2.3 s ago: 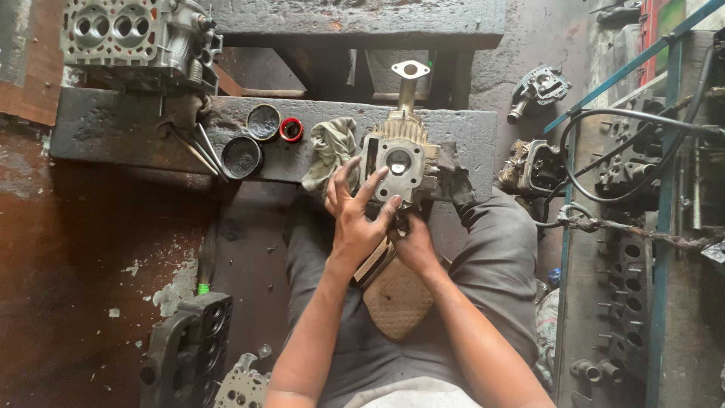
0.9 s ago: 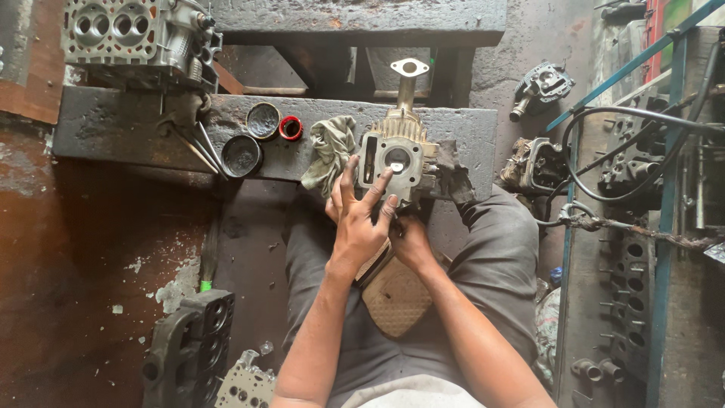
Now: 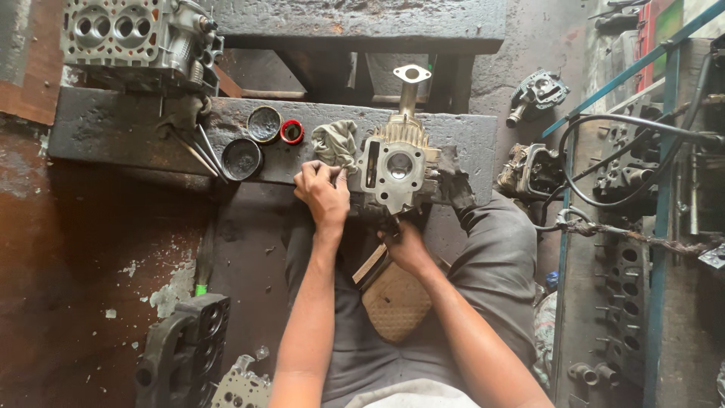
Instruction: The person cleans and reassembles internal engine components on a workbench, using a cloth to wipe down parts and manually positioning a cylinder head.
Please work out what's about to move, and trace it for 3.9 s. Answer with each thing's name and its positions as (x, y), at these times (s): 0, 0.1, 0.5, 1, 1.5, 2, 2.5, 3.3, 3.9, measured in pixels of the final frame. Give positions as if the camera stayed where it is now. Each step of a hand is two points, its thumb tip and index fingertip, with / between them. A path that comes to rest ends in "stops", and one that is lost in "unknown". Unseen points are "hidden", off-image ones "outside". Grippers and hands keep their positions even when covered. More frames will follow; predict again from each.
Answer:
left hand: (346, 173)/(339, 173) (348, 173)/(338, 176) (339, 182)/(338, 170) (386, 223)/(386, 217) (393, 225)/(389, 219) (399, 228)/(391, 216) (395, 227)/(396, 217) (400, 228)/(396, 221) (387, 204)/(393, 199)
right hand: (380, 235)/(386, 230) (382, 233)/(382, 227) (384, 235)/(397, 227) (387, 243)/(388, 230) (397, 231)/(396, 227) (400, 229)/(399, 224) (402, 227)/(401, 217) (415, 225)/(409, 212) (383, 233)/(374, 231)

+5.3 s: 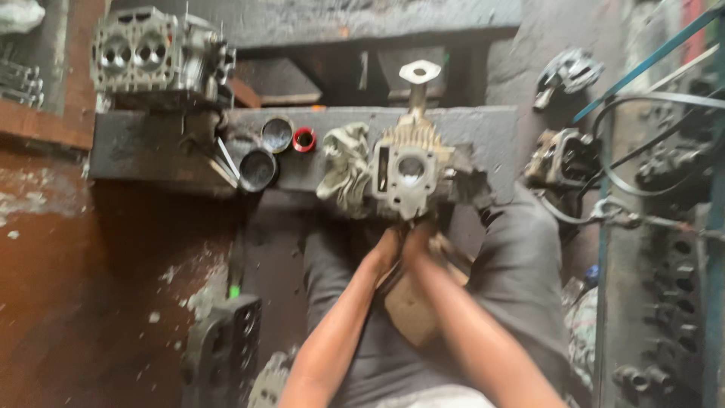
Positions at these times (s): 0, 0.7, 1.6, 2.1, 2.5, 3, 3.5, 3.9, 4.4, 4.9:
right hand: (426, 213)/(421, 209) (412, 226)/(408, 220) (395, 239)/(393, 233) (397, 235)/(397, 228) (384, 245)/(384, 238) (388, 242)/(389, 235) (395, 232)/(396, 225) (393, 242)/(395, 234) stops

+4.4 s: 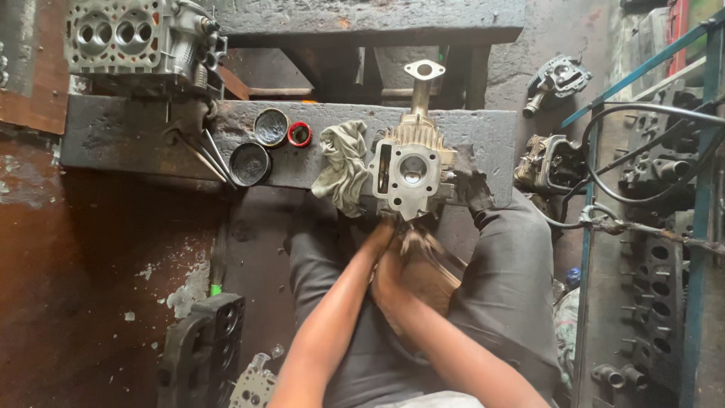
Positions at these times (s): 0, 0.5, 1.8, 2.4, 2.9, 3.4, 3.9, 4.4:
left hand: (400, 218)/(412, 216) (396, 217)/(408, 215) (409, 269)/(412, 258) (298, 172)/(262, 119) stops
right hand: (384, 240)/(388, 231) (384, 237)/(388, 228) (435, 195)/(441, 187) (433, 232)/(430, 225) (421, 220)/(417, 215) (411, 226)/(412, 212) (403, 229)/(406, 220) (405, 228)/(404, 221)

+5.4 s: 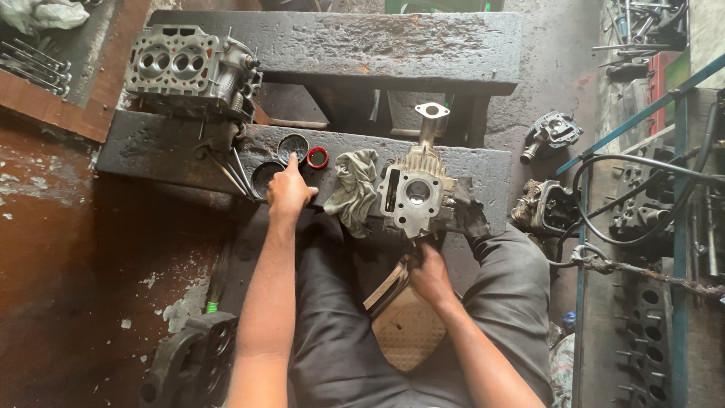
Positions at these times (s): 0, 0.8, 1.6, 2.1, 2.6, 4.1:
left hand: (315, 192)/(291, 152) (407, 233)/(396, 200) (408, 232)/(409, 202) (413, 236)/(405, 207) (411, 235)/(415, 201) (413, 256)/(408, 252)
right hand: (413, 260)/(409, 248) (403, 256)/(411, 246) (405, 255)/(405, 247) (403, 261)/(405, 261) (407, 259)/(404, 249) (431, 247)/(432, 238)

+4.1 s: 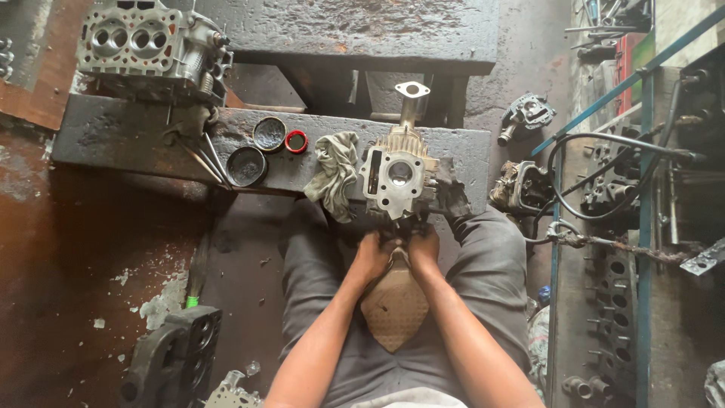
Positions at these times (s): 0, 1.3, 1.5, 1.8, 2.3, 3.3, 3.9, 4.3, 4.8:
left hand: (397, 240)/(392, 237) (402, 242)/(400, 233) (400, 241)/(400, 233) (399, 241)/(399, 232) (380, 230)/(377, 225) (374, 231)/(364, 219) (387, 239)/(386, 228) (395, 237)/(394, 229) (401, 241)/(391, 233)
right hand: (415, 232)/(415, 223) (418, 234)/(413, 223) (419, 236)/(414, 223) (419, 234)/(415, 224) (418, 235)/(411, 224) (390, 241)/(389, 231) (398, 244)/(395, 230) (394, 244)/(399, 234) (405, 239)/(407, 230)

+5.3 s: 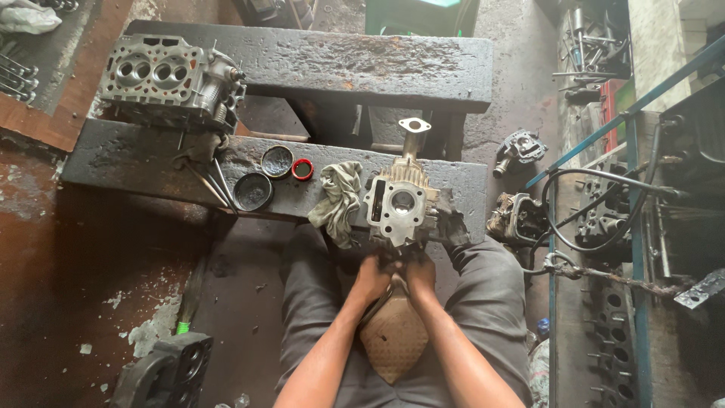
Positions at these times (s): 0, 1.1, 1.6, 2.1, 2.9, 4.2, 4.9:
left hand: (399, 264)/(392, 256) (397, 266)/(387, 243) (396, 270)/(390, 254) (396, 269)/(391, 252) (388, 268)/(388, 251) (366, 249)/(366, 244) (390, 276)/(402, 272)
right hand: (410, 254)/(405, 252) (416, 257)/(408, 253) (415, 254)/(407, 252) (413, 258)/(405, 253) (409, 255)/(403, 253) (387, 271)/(391, 253) (418, 242)/(414, 237)

